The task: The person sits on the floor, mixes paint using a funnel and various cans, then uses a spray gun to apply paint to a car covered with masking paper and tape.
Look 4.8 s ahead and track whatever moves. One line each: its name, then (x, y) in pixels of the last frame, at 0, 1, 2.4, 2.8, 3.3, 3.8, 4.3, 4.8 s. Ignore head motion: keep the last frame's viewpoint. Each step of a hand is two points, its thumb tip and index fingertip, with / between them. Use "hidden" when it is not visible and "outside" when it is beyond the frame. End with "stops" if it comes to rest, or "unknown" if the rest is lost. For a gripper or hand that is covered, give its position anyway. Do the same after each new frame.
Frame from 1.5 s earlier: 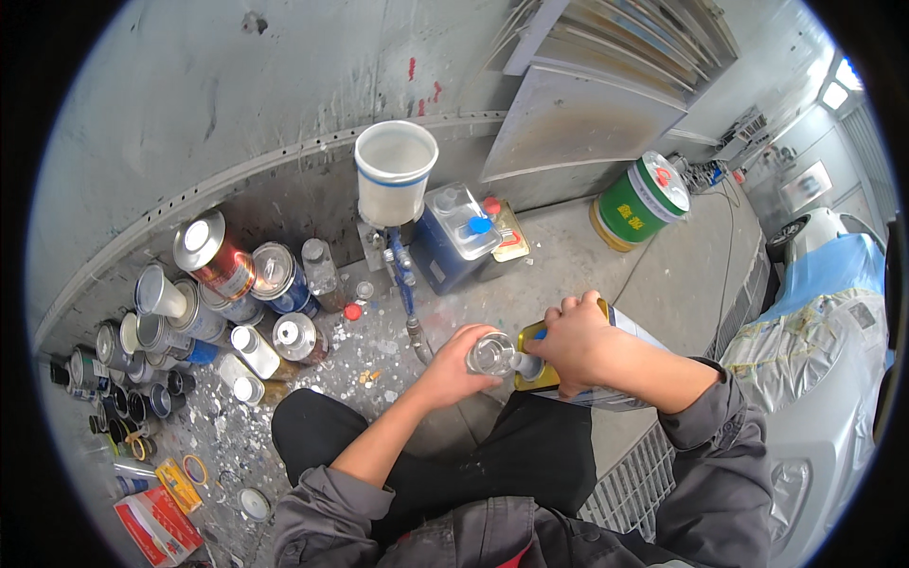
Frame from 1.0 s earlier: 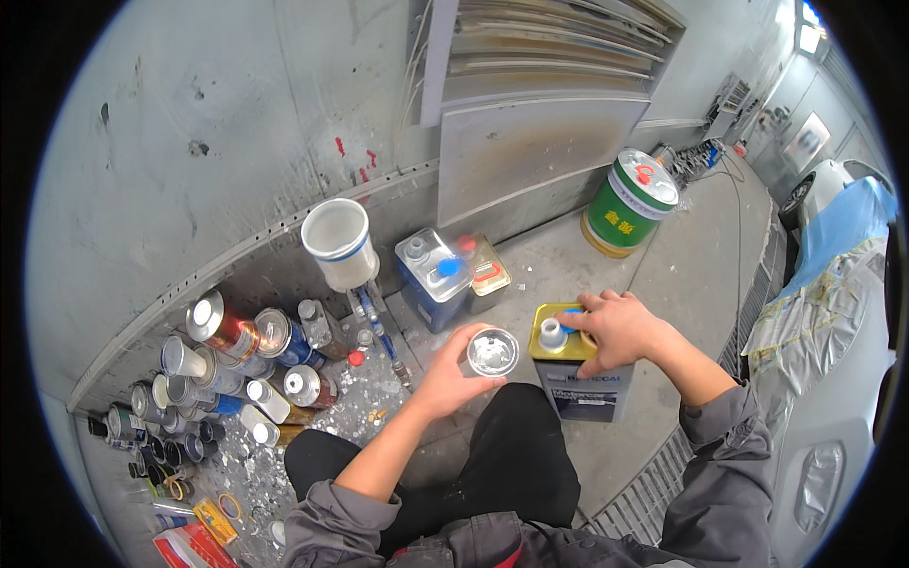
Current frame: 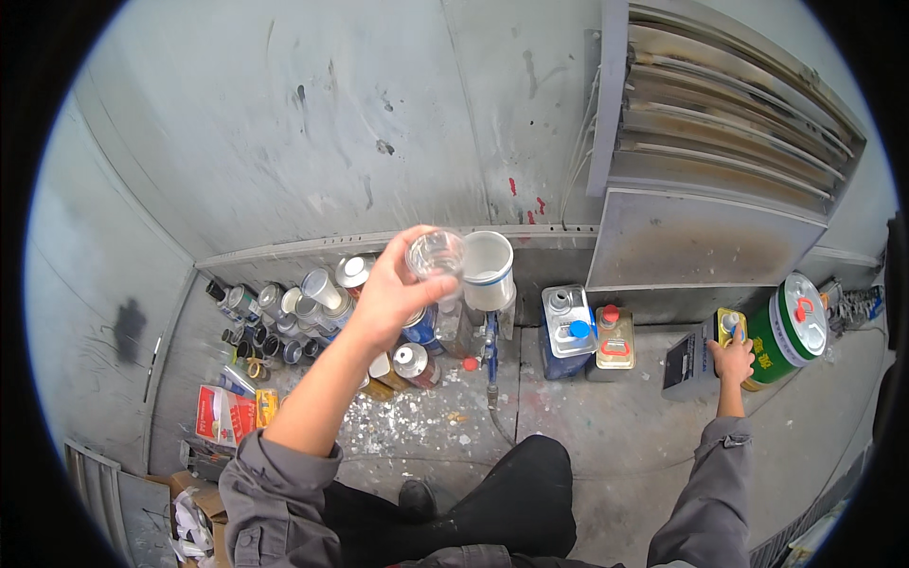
clear plastic measuring cup: (435, 258) (471, 238) (414, 224) (504, 365) (566, 372) (566, 380) (562, 383) (567, 395)
small dark can with gold top: (612, 341) (612, 341) (610, 336) (614, 365) (605, 437) (608, 445) stops
red screw cap: (609, 314) (609, 314) (609, 314) (622, 338) hidden hidden hidden (618, 416)
left hand: (455, 284)/(439, 232) (451, 236)/(484, 218) (426, 234)/(407, 201) (515, 391)/(504, 336) (569, 396)/(573, 353) (563, 406)/(570, 359) (560, 410)/(569, 362) (565, 421)/(573, 371)
right hand: (712, 347)/(741, 323) (710, 347)/(735, 318) (601, 357)/(631, 334) (606, 374)/(640, 357) (606, 420)/(627, 425) (614, 427)/(626, 421) (617, 416)/(625, 435) (619, 420)/(635, 418)

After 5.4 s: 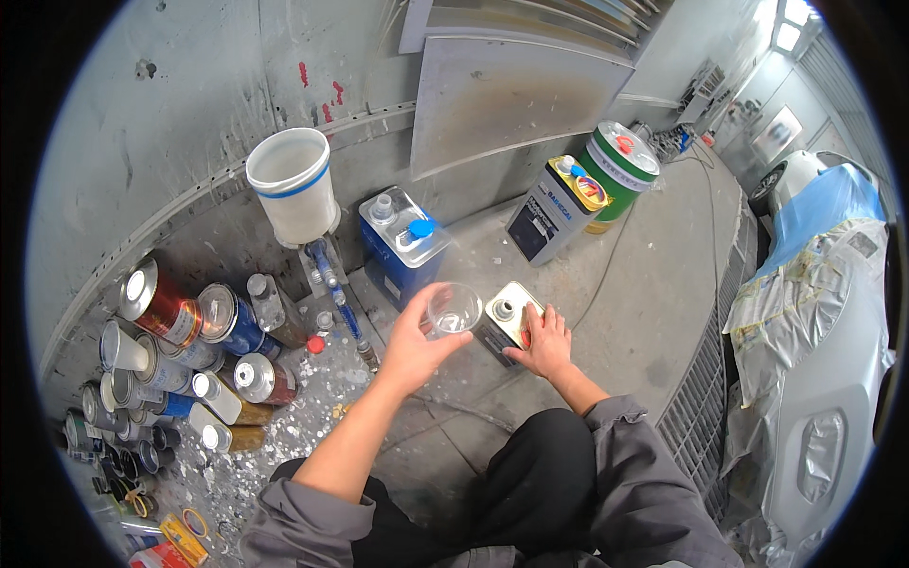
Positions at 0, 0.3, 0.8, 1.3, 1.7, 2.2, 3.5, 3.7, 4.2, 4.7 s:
clear plastic measuring cup: (450, 311) (452, 322) (462, 331) (472, 335) (477, 334) (479, 334) (407, 328) (404, 322) (397, 325) (434, 348)
small dark can with gold top: (508, 322) (517, 335) (562, 342) (577, 350) (579, 349) (579, 350) (488, 252) stops
red screw cap: (524, 338) (534, 336) (552, 326) hidden hidden hidden (499, 248) stops
blue can with silver top: (403, 246) (403, 246) (403, 246) (403, 246) (403, 246) (403, 246) (403, 246) (400, 238) (439, 271) (560, 373)
left hand: (468, 338)/(446, 286) (461, 349)/(444, 298) (469, 355)/(459, 308) (476, 360)/(472, 309) (481, 357)/(476, 307) (482, 357)/(476, 306) (423, 358)/(398, 301) (419, 353)/(394, 296) (413, 357)/(389, 296) (443, 379)/(429, 321)
right hand: (510, 350)/(530, 307) (520, 355)/(529, 309) (567, 363)/(550, 319) (568, 363)/(553, 316) (571, 362)/(556, 313) (570, 361)/(556, 314) (421, 243)/(447, 202) (396, 266)/(422, 216) (458, 288)/(457, 224) (582, 383)/(544, 336)

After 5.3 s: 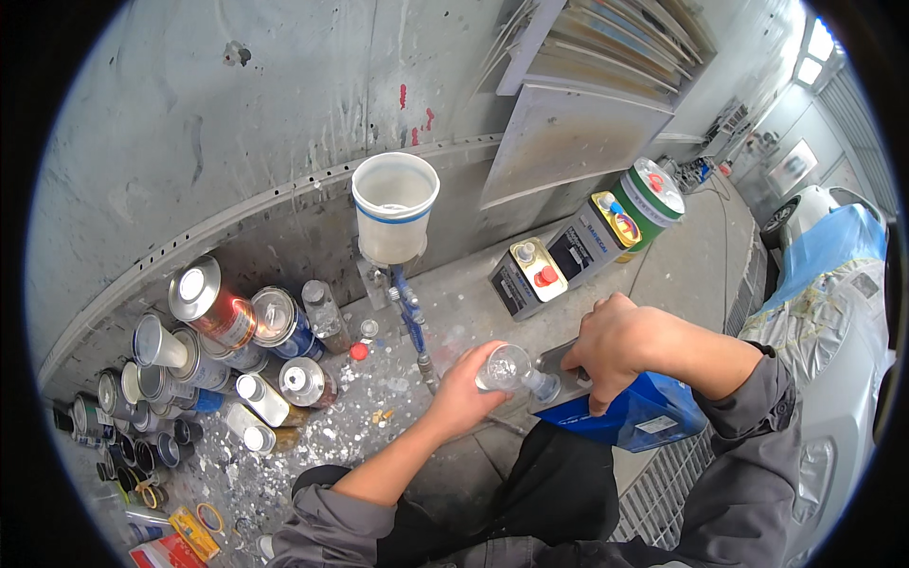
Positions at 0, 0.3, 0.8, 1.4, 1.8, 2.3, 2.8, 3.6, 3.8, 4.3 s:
clear plastic measuring cup: (504, 369) (503, 369) (500, 366) (498, 365) (496, 365) (463, 354) (354, 318) (368, 150) hidden hidden
blue can with silver top: (618, 400) (617, 400) (616, 400) (613, 399) (609, 398) (553, 351) (473, 270) stops
left hand: (507, 395)/(502, 345) (504, 393)/(503, 343) (504, 390)/(499, 341) (502, 392)/(497, 342) (500, 390)/(496, 341) (474, 383)/(460, 329) (378, 354)/(345, 286) (351, 169)/(394, 130) (395, 163)/(431, 134) (404, 162)/(444, 138)
right hand: (601, 412)/(582, 371) (599, 409)/(579, 370) (597, 407)/(579, 367) (593, 405)/(581, 368) (590, 403)/(577, 365) (569, 362)/(559, 311) (468, 294)/(486, 249) (460, 295)/(481, 250) stops

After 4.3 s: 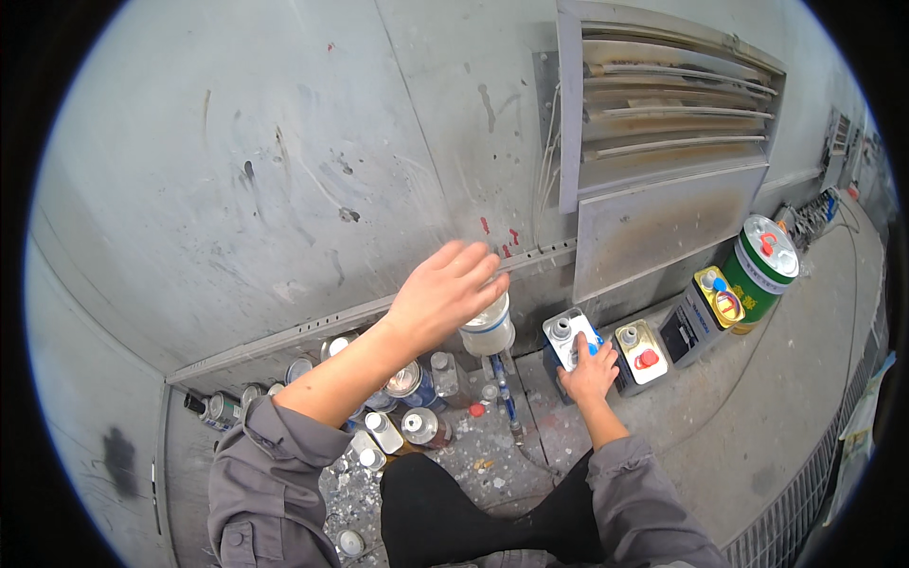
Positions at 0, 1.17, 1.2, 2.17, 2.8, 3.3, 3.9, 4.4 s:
blue spray gun with white cup: (490, 338) (490, 338) (490, 338) (486, 334) (489, 368) (461, 441) (485, 422) (495, 417)
round white spray cup lid: (351, 542) (351, 542) (351, 542) (356, 547) (342, 543) (352, 414) (467, 411) (477, 403)
left hand: (473, 291)/(500, 272) (383, 385)/(355, 357) (378, 402)/(350, 378) (346, 540)/(330, 538) (327, 528)/(324, 529) (317, 417)/(357, 389) (473, 435)/(452, 375) (487, 406)/(447, 355)
right hand: (562, 372)/(584, 334) (579, 363)/(600, 318) (579, 364)/(601, 318) (523, 364)/(535, 345) (527, 408)/(533, 384) (504, 473)/(500, 447) (510, 460)/(510, 426) (512, 457)/(516, 417)

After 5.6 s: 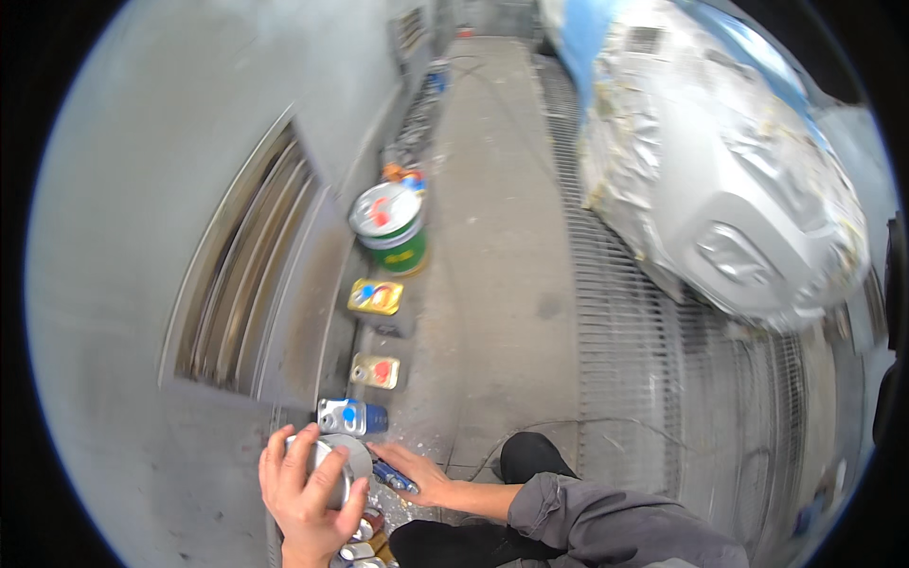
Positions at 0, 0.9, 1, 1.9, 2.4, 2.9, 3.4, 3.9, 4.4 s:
dark air hose: (596, 422) outside outside outside outside outside outside outside outside
left hand: (355, 488)/(332, 454) outside outside outside outside outside outside outside outside

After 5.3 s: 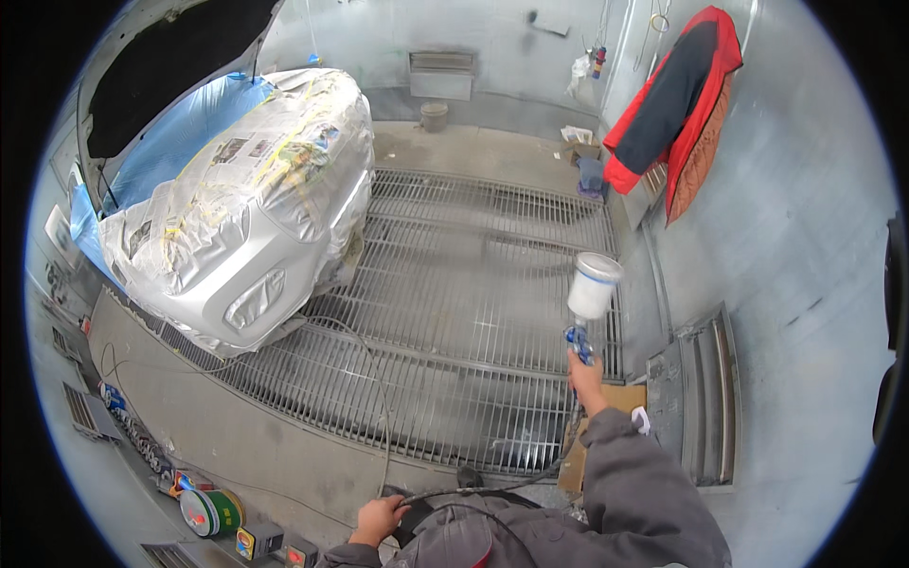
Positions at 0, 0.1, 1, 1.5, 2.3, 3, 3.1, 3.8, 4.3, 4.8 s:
blue spray gun with white cup: (588, 307) (587, 307) (588, 312) (598, 300) (590, 300) (574, 297) (558, 303) (211, 335) (176, 344) (217, 379)
round white spray cup lid: (599, 266) (597, 267) (600, 269) (616, 259) (604, 257) (587, 252) (572, 258) (212, 283) (186, 317) (220, 381)
dark air hose: (457, 493) (456, 479) (459, 492) (455, 486) (461, 488) (423, 490) (387, 496) (230, 485) (202, 480) (224, 436)
left hand: (408, 510)/(401, 503) (409, 506)/(402, 499) (412, 505)/(405, 497) (407, 505)/(400, 499) (411, 506)/(403, 501) (370, 506)/(363, 500) (344, 507)/(339, 501) (173, 478)/(173, 480) (143, 470)/(144, 473) (191, 435)/(194, 432)
right hand: (567, 351)/(570, 358) (571, 353)/(574, 358) (571, 353)/(574, 358) (584, 335)/(576, 348) (570, 342)/(574, 347) (549, 342)/(550, 354) (536, 350)/(538, 359) (207, 384)/(210, 382) (162, 375)/(164, 373) (205, 390)/(207, 383)

